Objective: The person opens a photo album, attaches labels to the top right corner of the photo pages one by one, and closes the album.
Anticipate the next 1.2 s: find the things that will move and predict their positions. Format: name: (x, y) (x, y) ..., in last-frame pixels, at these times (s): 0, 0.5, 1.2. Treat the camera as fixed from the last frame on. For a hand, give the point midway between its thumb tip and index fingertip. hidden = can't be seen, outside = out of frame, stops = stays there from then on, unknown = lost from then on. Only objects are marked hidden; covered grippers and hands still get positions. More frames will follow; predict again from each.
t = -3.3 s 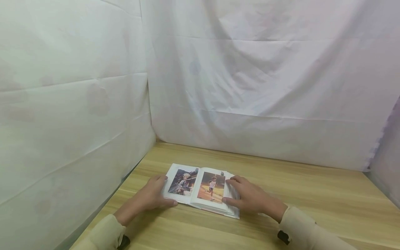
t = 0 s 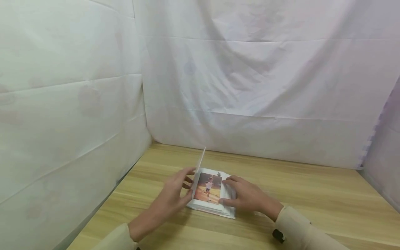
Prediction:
left hand: (195, 182) (211, 196) (215, 205)

